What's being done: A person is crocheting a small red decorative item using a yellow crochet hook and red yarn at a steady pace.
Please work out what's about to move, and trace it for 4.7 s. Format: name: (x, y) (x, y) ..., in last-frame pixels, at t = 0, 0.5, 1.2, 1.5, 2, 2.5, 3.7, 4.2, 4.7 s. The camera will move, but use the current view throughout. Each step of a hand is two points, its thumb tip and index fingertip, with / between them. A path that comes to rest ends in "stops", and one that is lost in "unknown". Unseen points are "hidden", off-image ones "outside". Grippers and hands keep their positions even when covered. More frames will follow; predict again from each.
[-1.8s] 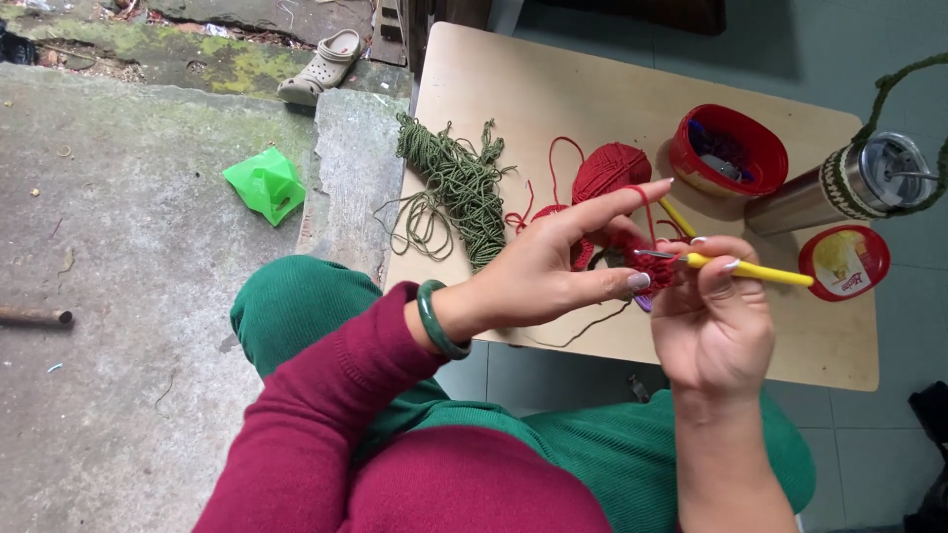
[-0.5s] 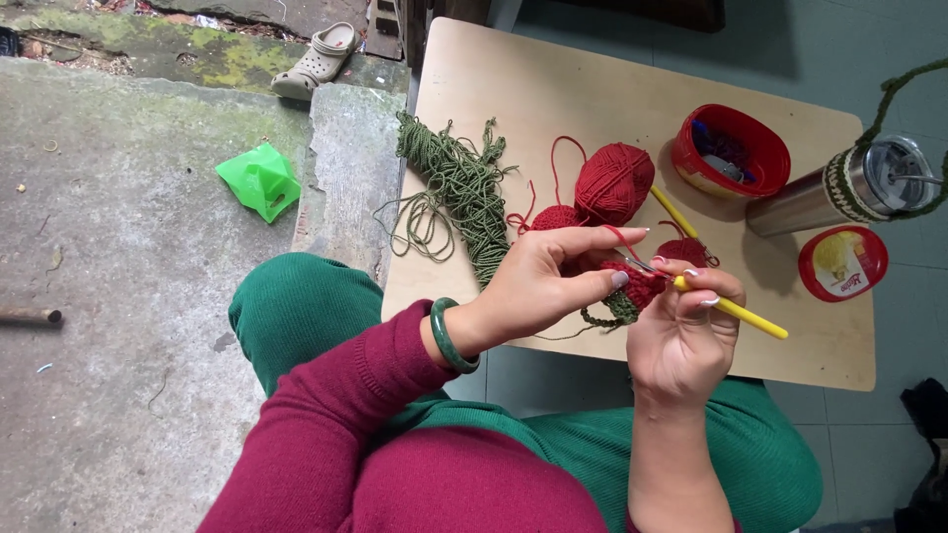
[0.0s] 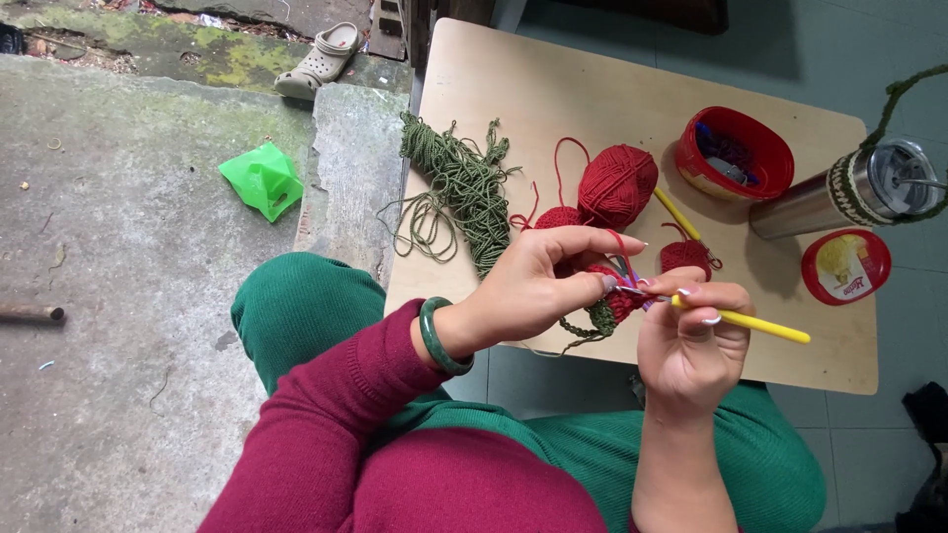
yellow crochet hook: (717, 314) (727, 343) (666, 376) (712, 342) (711, 320) (699, 368) (707, 320) (722, 319) (736, 324)
red and green crochet piece: (613, 301) (614, 296) (626, 312) (604, 293) (622, 292) (629, 316) (627, 296) (642, 326) (611, 326)
left hand: (610, 282)/(632, 248) (614, 281)/(636, 242) (632, 319)/(659, 254) (596, 286)/(637, 236) (625, 315)/(658, 252) (634, 323)/(664, 270) (629, 294)/(650, 247) (639, 308)/(659, 261) (607, 311)/(645, 295)
right hand: (713, 313)/(688, 302) (684, 328)/(671, 315) (636, 327)/(631, 330) (679, 334)/(661, 317) (691, 318)/(680, 301) (665, 358)/(664, 340) (689, 314)/(675, 305) (728, 323)/(699, 310) (717, 325)/(696, 318)

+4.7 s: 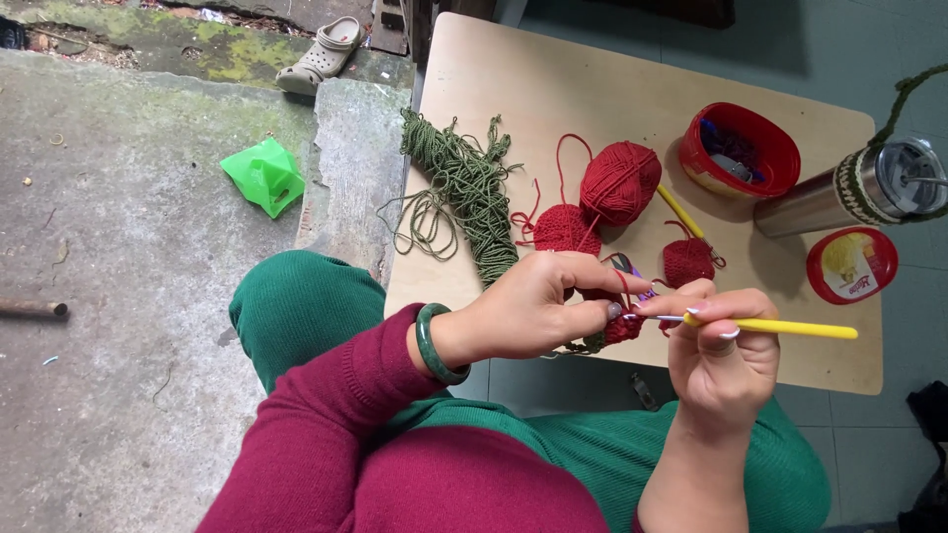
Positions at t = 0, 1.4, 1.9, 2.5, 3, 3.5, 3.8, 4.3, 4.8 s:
yellow crochet hook: (741, 324) (726, 330) (676, 392) (727, 335) (722, 327) (707, 319) (709, 326) (725, 366) (727, 353)
red and green crochet piece: (613, 326) (621, 307) (630, 328) (592, 326) (645, 311) (627, 320) (617, 319) (661, 335) (619, 328)
left hand: (608, 310)/(648, 294) (624, 313)/(660, 258) (638, 341)/(667, 281) (591, 325)/(659, 305) (633, 341)/(661, 296) (622, 301)/(647, 256) (611, 297)/(640, 252) (640, 326)/(657, 270) (606, 302)/(635, 284)
right hand: (721, 326)/(699, 318) (729, 333)/(697, 318) (658, 347)/(653, 353) (722, 336)/(697, 331) (722, 330)/(706, 313) (711, 318)/(692, 310) (710, 327)/(691, 316) (695, 336)/(714, 350) (707, 348)/(696, 332)

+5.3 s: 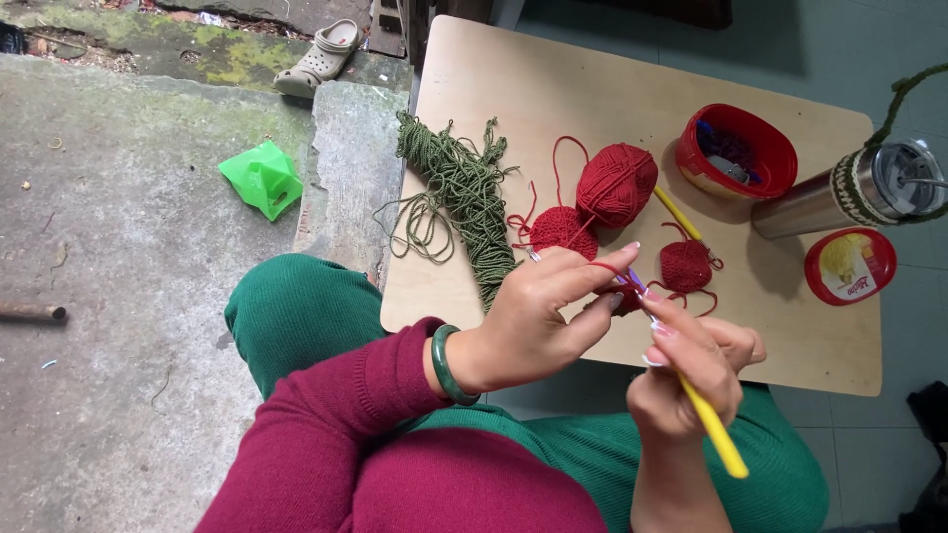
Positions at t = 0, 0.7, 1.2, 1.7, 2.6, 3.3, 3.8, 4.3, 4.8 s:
yellow crochet hook: (687, 383) (711, 360) (707, 338) (657, 381) (710, 335) (657, 360) (724, 335) stops
red and green crochet piece: (619, 301) (605, 311) (632, 328) (627, 325) (632, 329) (633, 312) (629, 339) stops
left hand: (615, 292)/(634, 250) (589, 289)/(637, 254) (627, 327)/(656, 287) (637, 335)/(650, 254) (631, 333)/(658, 268) (639, 323)/(652, 270) (616, 316)/(646, 279) (617, 314)/(642, 267) (617, 316)/(642, 261)
right hand: (667, 343)/(661, 340) (682, 345)/(673, 334) (693, 322)/(685, 322) (644, 341)/(638, 345) (702, 332)/(694, 325) (628, 321)/(627, 323) (722, 329)/(696, 326) (730, 334)/(704, 329) (732, 330)/(705, 324)

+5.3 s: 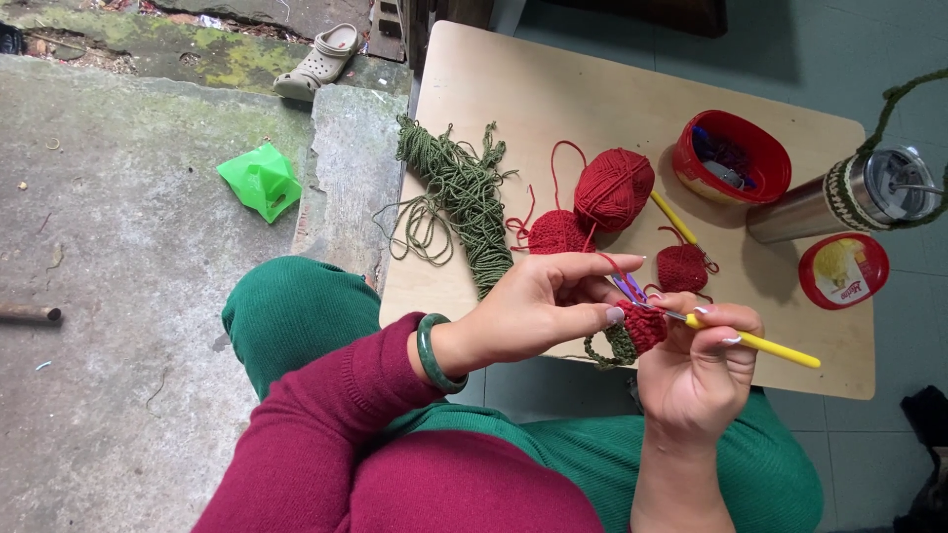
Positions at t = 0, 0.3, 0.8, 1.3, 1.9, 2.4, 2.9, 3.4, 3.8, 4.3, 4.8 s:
yellow crochet hook: (729, 332) (724, 341) (719, 356) (681, 402) (679, 401) (722, 378) (711, 381) (726, 365) (722, 367) (682, 409) (678, 410)
red and green crochet piece: (634, 330) (620, 331) (612, 335) (613, 316) (621, 335) (613, 329) (609, 324) (620, 331) (610, 334) (617, 325) (628, 361)
left hand: (618, 315)/(641, 262) (614, 308)/(636, 262) (598, 308)/(638, 272) (613, 304)/(629, 235) (618, 326)/(633, 234) (606, 310)/(627, 232) (606, 305)/(628, 238) (612, 310)/(630, 244) (603, 312)/(627, 246) (611, 309)/(625, 242) (622, 343)/(641, 267)
right hand: (723, 325)/(704, 319) (714, 335)/(695, 328) (682, 344)/(676, 332) (658, 352)/(651, 357) (662, 358)/(657, 364) (690, 358)/(689, 348) (679, 360)/(684, 358) (706, 357)/(700, 347) (689, 356)/(689, 347) (661, 364)/(654, 365) (660, 377)/(652, 381)

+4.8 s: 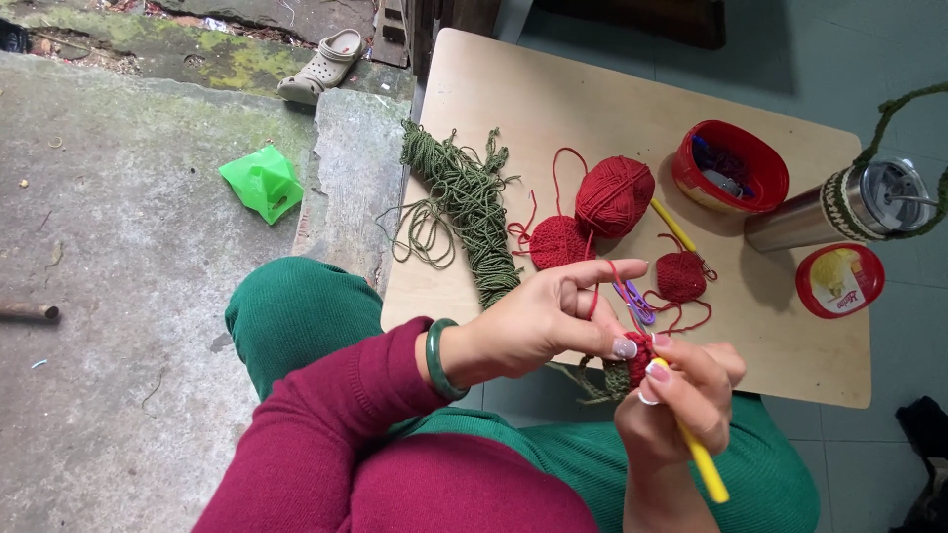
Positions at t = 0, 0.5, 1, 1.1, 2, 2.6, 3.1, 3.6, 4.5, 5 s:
yellow crochet hook: (680, 413) (730, 393) (705, 332) (705, 333) (681, 367) (714, 381) (739, 372) (686, 345) (716, 355) (726, 371)
red and green crochet piece: (630, 364) (619, 343) (623, 346) (630, 345) (626, 334) (629, 342) (604, 341) (618, 336) (630, 356) (606, 343)
left hand: (624, 346)/(643, 271) (615, 322)/(633, 235) (617, 324)/(637, 243) (620, 328)/(637, 240) (630, 340)/(648, 242) (624, 343)/(648, 262) (606, 332)/(641, 263) (616, 337)/(643, 249) (621, 337)/(646, 255) (600, 324)/(642, 262)
right hand: (662, 380)/(654, 384) (692, 367)/(692, 365) (707, 328)/(688, 328) (711, 332)/(693, 330) (655, 341)/(654, 338) (691, 368)/(695, 363) (724, 366)/(710, 358) (676, 347)/(661, 329) (711, 353)/(693, 340) (689, 364)/(683, 354)

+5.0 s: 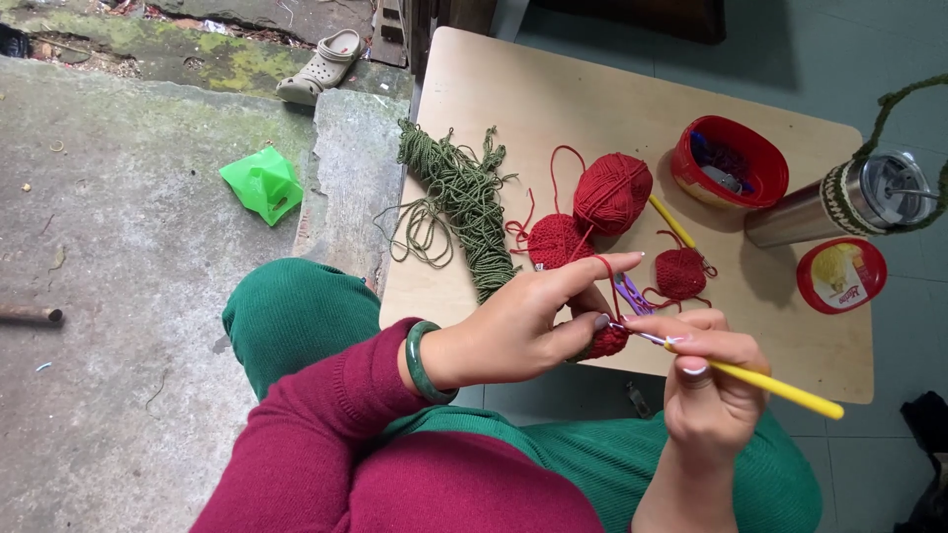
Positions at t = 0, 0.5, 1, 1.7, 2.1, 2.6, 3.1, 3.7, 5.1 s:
yellow crochet hook: (723, 366) (664, 404) (711, 383) (653, 387) (714, 383) (720, 333) (699, 299) (693, 295) (707, 293)
red and green crochet piece: (603, 339) (616, 329) (598, 334) (629, 338) (600, 341) (630, 331) (630, 306) (611, 288) (631, 303)
left hand: (597, 320)/(638, 258) (618, 339)/(639, 255) (606, 329)/(639, 262) (624, 347)/(650, 263) (594, 335)/(646, 272) (621, 332)/(650, 284) (623, 321)/(637, 258) (599, 277)/(614, 249) (596, 295)/(615, 268)
right hand: (686, 359)/(681, 349) (653, 350)/(635, 360) (685, 362)/(680, 360) (646, 347)/(636, 352) (692, 370)/(689, 365) (732, 333)/(719, 326) (705, 296)/(689, 280) (703, 294)/(689, 290) (715, 287)/(695, 277)

